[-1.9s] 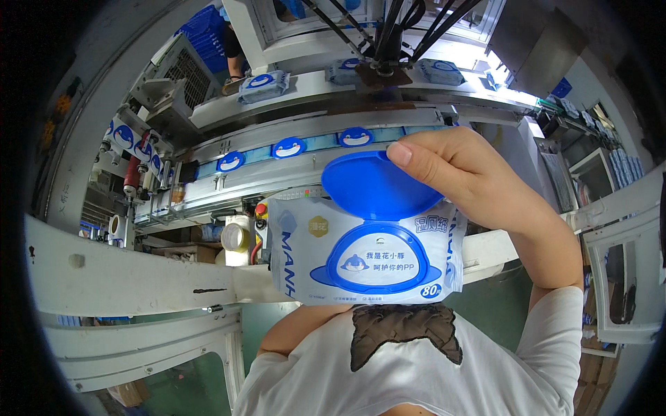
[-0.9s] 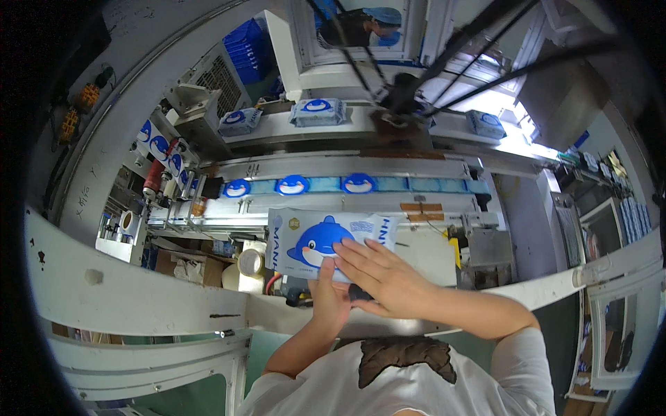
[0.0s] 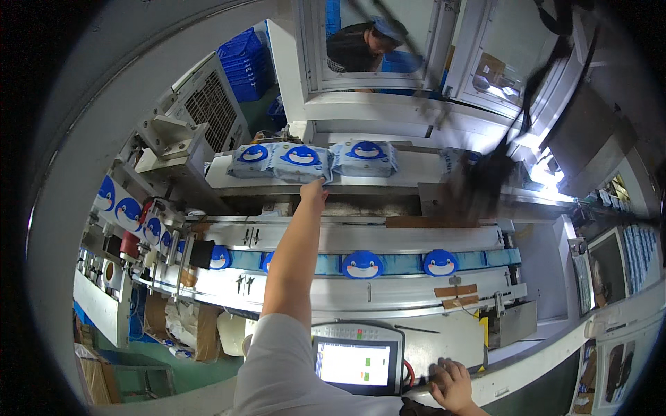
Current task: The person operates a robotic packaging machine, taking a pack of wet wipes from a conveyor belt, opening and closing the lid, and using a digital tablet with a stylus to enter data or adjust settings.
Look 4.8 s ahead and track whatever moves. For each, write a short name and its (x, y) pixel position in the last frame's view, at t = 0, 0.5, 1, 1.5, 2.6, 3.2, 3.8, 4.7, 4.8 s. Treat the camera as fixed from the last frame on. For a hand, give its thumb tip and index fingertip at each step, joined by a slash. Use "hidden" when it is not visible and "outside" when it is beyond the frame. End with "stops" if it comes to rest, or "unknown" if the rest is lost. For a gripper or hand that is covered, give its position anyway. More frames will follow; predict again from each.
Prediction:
blue dolphin wet wipes pack: (302, 162) (272, 279) (272, 279) hidden hidden hidden hidden hidden hidden
blue dolphin wet wipes pack: hidden (543, 208) (543, 208) (543, 208) (364, 160) outside outside hidden hidden
touchscreen control tablet: (354, 360) (343, 355) (357, 371) outside stops
left hand: (322, 176)/(320, 179) (372, 402)/(371, 400) (374, 393)/(371, 390) (363, 306)/(359, 307) (341, 164)/(340, 166) (323, 414)/(342, 390) outside/(398, 409) outside outside
right hand: (433, 386)/(439, 368) (424, 334)/(423, 316) (422, 337)/(423, 330) (434, 371)/(439, 365) (437, 379)/(442, 374) (487, 348)/(470, 338) outside outside outside

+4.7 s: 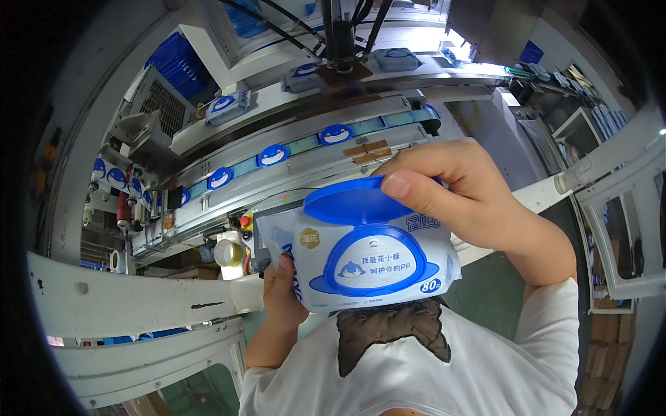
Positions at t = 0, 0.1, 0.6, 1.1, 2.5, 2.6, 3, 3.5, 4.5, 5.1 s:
blue dolphin wet wipes pack: (362, 256) (366, 254) (297, 207) (251, 149) (185, 122) (185, 122) (185, 122) hidden hidden hidden
blue dolphin wet wipes pack: hidden hidden (420, 47) (420, 47) (312, 76) (304, 78) (243, 94) (281, 213) (342, 270) (350, 261)
left hand: (276, 255)/(306, 238) (274, 254)/(304, 236) (266, 249)/(275, 223) (276, 175)/(256, 168) (299, 93)/(300, 97) (292, 98)/(292, 101) (238, 124)/(239, 125) (245, 264)/(246, 240) (276, 259)/(294, 239) (267, 258)/(294, 238)
right hand: (386, 185)/(382, 193) (385, 194)/(377, 194) (364, 231)/(388, 138) (343, 197)/(371, 151) (383, 241)/(385, 218) (383, 241)/(384, 220) (377, 237)/(377, 217) (369, 164)/(354, 164) (381, 240)/(372, 216) (364, 169)/(369, 182)

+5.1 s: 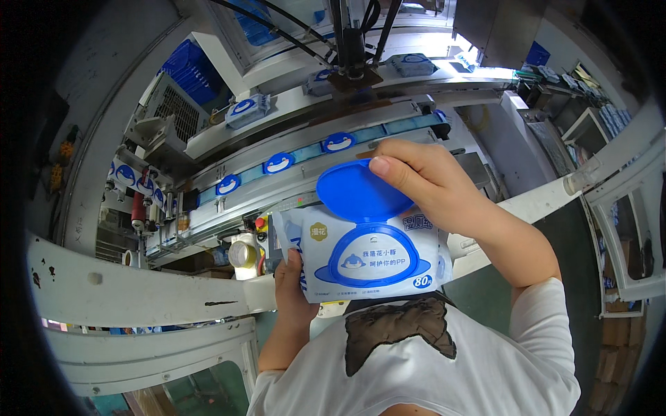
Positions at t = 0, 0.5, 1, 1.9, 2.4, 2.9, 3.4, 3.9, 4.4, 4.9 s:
blue dolphin wet wipes pack: (364, 250) (305, 210) (264, 139) (253, 115) (222, 130) (222, 130) hidden hidden hidden hidden
blue dolphin wet wipes pack: hidden hidden hidden (365, 67) (365, 67) (296, 81) (234, 155) (350, 218) (360, 213) (349, 213)
left hand: (283, 253)/(310, 235) (286, 230)/(290, 210) (253, 134)/(259, 138) (261, 109)/(258, 113) (311, 94)/(317, 95) (294, 98)/(295, 100) (239, 216)/(243, 199) (300, 251)/(310, 238) (306, 246)/(317, 229) (300, 248)/(315, 232)
right hand: (376, 163)/(381, 177) (327, 260)/(310, 228) (389, 251)/(392, 231) (397, 256)/(396, 238) (394, 256)/(396, 236) (393, 255)/(394, 234) (386, 228)/(382, 214) (425, 177)/(416, 168) (400, 237)/(391, 211) (382, 141)/(388, 164)

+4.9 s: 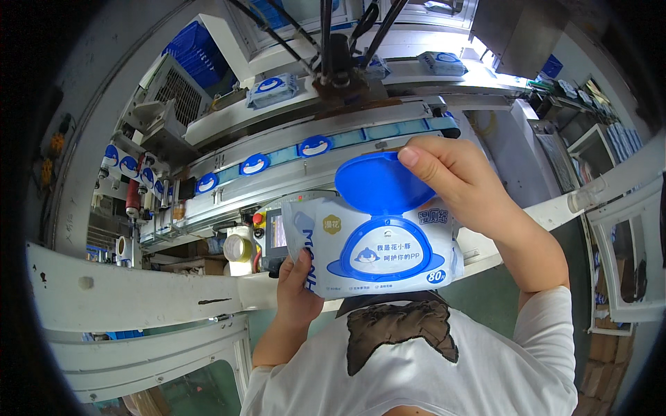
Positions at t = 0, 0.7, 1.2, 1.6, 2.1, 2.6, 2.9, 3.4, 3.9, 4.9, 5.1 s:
blue dolphin wet wipes pack: (373, 246) (260, 162) (241, 95) (268, 67) (215, 88) (215, 88) (215, 88) (215, 88) hidden hidden hidden
blue dolphin wet wipes pack: hidden hidden hidden hidden (383, 61) (383, 61) (338, 71) (267, 71) (216, 186) (339, 266) (333, 279)
left hand: (300, 253)/(317, 237) (287, 202)/(288, 188) (263, 107)/(269, 113) (291, 77)/(293, 85) (290, 91)/(288, 93) (317, 90)/(322, 91) (325, 86)/(330, 88) (274, 92)/(276, 92) (236, 234)/(238, 214) (289, 268)/(296, 244) (291, 269)/(300, 247)
right hand: (405, 152)/(404, 174) (337, 257)/(320, 226) (391, 253)/(395, 235) (397, 253)/(395, 236) (397, 255)/(396, 239) (398, 257)/(400, 239) (396, 257)/(400, 239) (395, 254)/(399, 238) (378, 205)/(377, 197) (392, 281)/(377, 262) (393, 256)/(384, 234)

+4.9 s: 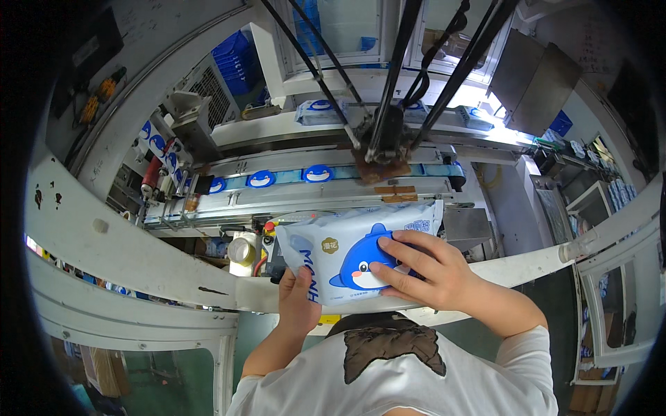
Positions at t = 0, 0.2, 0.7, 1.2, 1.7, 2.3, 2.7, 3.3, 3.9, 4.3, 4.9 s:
blue dolphin wet wipes pack: (359, 256) (351, 266) (357, 261) (317, 223) (253, 145) (269, 79) (230, 112) (230, 112) (230, 112) hidden hidden
left hand: (299, 269)/(309, 250) (300, 271)/(311, 254) (285, 269)/(302, 249) (319, 274)/(317, 233) (280, 187)/(276, 185) (294, 112)/(292, 127) (288, 130)/(275, 142) (340, 249)/(339, 243) (332, 286)/(333, 284) (336, 287)/(337, 293) (322, 230)/(325, 230)
right hand: (393, 288)/(384, 266) (400, 260)/(394, 243) (388, 189)/(391, 205) (350, 166)/(347, 172) (355, 255)/(346, 237) (391, 278)/(391, 266) (390, 280)/(390, 267) (385, 273)/(384, 257) (381, 272)/(378, 258) (383, 272)/(380, 257) (389, 275)/(388, 257)

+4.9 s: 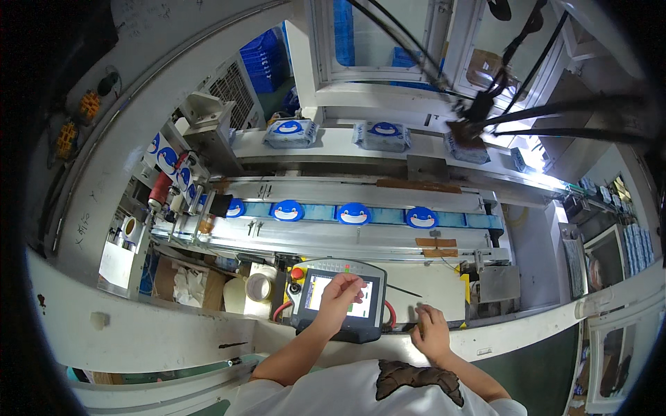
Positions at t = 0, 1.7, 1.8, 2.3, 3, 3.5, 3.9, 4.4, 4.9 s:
touchscreen control tablet: (339, 298) (341, 297) (338, 308) (324, 325) (326, 320) (323, 320) stops
black stylus: (404, 291) hidden hidden (379, 305) (337, 321) (342, 322) (347, 319) (341, 320) (351, 315)
left hand: (358, 285)/(361, 285) (374, 306)/(358, 299) (363, 328)/(354, 312) (318, 371)/(309, 334) (317, 369)/(310, 332) (314, 367)/(308, 331) stops
right hand: (417, 329)/(420, 311) (407, 277)/(409, 272) (410, 281)/(410, 279) (375, 306)/(378, 301) (337, 323)/(338, 322) (342, 324)/(341, 322) (345, 320)/(347, 321) (341, 320)/(342, 320) (349, 315)/(350, 315)

